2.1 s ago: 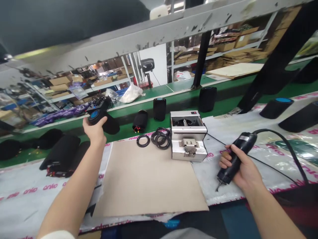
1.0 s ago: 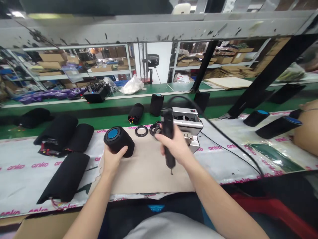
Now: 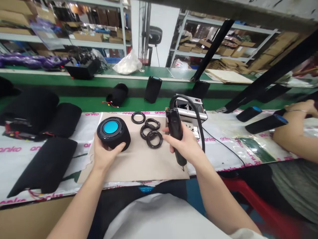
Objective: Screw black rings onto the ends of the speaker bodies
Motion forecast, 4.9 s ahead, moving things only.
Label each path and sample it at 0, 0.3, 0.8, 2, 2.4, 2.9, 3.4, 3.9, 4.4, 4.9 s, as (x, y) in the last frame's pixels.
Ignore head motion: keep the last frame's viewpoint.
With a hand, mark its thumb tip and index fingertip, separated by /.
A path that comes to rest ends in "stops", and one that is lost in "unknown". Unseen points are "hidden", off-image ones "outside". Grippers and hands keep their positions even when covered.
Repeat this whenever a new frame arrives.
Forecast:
black cylindrical speaker with blue end: (114, 133) (113, 133) (114, 133) (123, 139) (133, 151) (133, 152) (135, 154) (136, 151) (136, 151) (138, 153)
black corded electric screwdriver: (176, 135) (158, 138) (183, 138) (170, 134) (174, 127) (156, 137) (154, 143) (156, 136) (154, 134) (156, 138)
black plastic ring: (155, 139) (155, 139) (155, 139) (156, 134) (143, 131) (132, 148) (136, 154) (136, 150) (137, 152) (138, 152)
left hand: (125, 141)/(107, 127) (125, 141)/(107, 126) (126, 143)/(109, 127) (133, 151)/(112, 128) (139, 167)/(125, 137) (141, 172)/(118, 130) (149, 170)/(120, 130) (147, 168)/(120, 128) (148, 172)/(128, 128) (148, 172)/(130, 129)
right hand: (161, 135)/(165, 129) (154, 149)/(154, 136) (170, 141)/(175, 135) (157, 141)/(162, 130) (157, 143)/(158, 129) (154, 149)/(146, 135) (147, 175)/(136, 134) (141, 164)/(144, 130) (145, 165)/(142, 127) (143, 166)/(145, 131)

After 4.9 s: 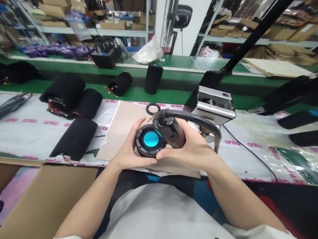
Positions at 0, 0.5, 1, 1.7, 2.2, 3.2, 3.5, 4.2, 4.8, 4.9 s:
black corded electric screwdriver: (170, 130) (164, 125) (160, 116) (162, 123) (163, 125) (165, 129) (165, 126) (177, 125) (189, 141) (176, 141)
black plastic ring: (150, 141) (147, 137) (146, 135) (148, 136) (147, 138) (149, 141) (149, 140) (148, 138) stops
left hand: (158, 162)/(145, 117) (153, 164)/(139, 116) (152, 157)/(139, 118) (150, 160)/(141, 116) (154, 157)/(141, 118) (155, 169)/(145, 122) (156, 166)/(144, 122) (154, 154)/(146, 123) (152, 156)/(144, 122) (150, 161)/(144, 122)
right hand: (154, 155)/(160, 122) (152, 150)/(155, 127) (153, 144)/(159, 122) (155, 149)/(151, 114) (155, 145)/(150, 118) (155, 149)/(154, 123) (157, 151)/(149, 124) (161, 145)/(162, 119) (168, 159)/(171, 132) (158, 159)/(160, 132)

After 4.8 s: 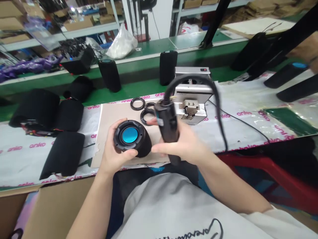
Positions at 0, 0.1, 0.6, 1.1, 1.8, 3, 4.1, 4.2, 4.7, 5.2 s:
black cylindrical speaker with blue end: (133, 138) (132, 138) (132, 139) (131, 139) (132, 138) (131, 140) (140, 156) (138, 153) stops
black corded electric screwdriver: (169, 129) (158, 131) (157, 131) (157, 133) (158, 133) (158, 134) (171, 142) (176, 141) (163, 142) (154, 135)
black plastic ring: (129, 135) (129, 135) (130, 136) (131, 138) (131, 137) (131, 138) (140, 155) (138, 151) (138, 149) (136, 151)
left hand: (137, 153)/(125, 120) (132, 159)/(125, 121) (137, 156)/(126, 122) (141, 160)/(127, 122) (137, 154)/(128, 122) (138, 157)/(129, 122) (154, 176)/(136, 136) (153, 170)/(131, 134) (144, 172)/(131, 129) (149, 168)/(115, 130)
right hand: (150, 152)/(152, 123) (142, 155)/(142, 126) (140, 154)/(142, 125) (139, 152)/(142, 121) (139, 152)/(141, 120) (140, 152)/(142, 121) (157, 166)/(152, 138) (158, 170)/(156, 137) (141, 159)/(142, 136) (143, 156)/(138, 135)

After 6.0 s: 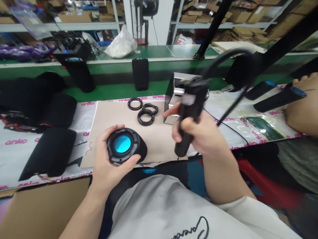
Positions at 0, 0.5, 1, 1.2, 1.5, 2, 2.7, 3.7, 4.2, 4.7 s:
black cylindrical speaker with blue end: (126, 146) (163, 129) stops
black corded electric screwdriver: (190, 116) outside outside (302, 50) (255, 55) (264, 55) (258, 63) (269, 21) (285, 27) (302, 34)
black plastic ring: (122, 145) (162, 127) (159, 128) (159, 128) (161, 129) stops
left hand: (138, 153)/(117, 127) (170, 140)/(165, 110) (167, 139)/(160, 113) (167, 140)/(160, 113) (170, 140)/(162, 114) stops
right hand: (176, 120)/(170, 110) outside/(260, 64) outside/(259, 39) unknown

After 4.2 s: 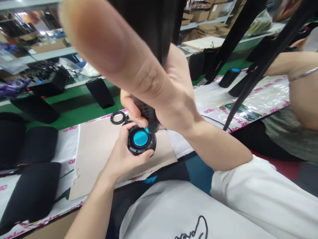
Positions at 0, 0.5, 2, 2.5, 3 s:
black corded electric screwdriver: (178, 48) (191, 52) hidden hidden (138, 63)

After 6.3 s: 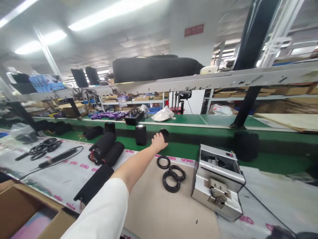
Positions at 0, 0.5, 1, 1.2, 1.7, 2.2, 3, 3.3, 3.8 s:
black corded electric screwdriver: hidden outside outside outside (194, 210) (195, 208) (186, 210) (186, 210) (230, 221)
black cylindrical speaker with blue end: (141, 134) (139, 136) (137, 139) (137, 157) (145, 178) (146, 183) stops

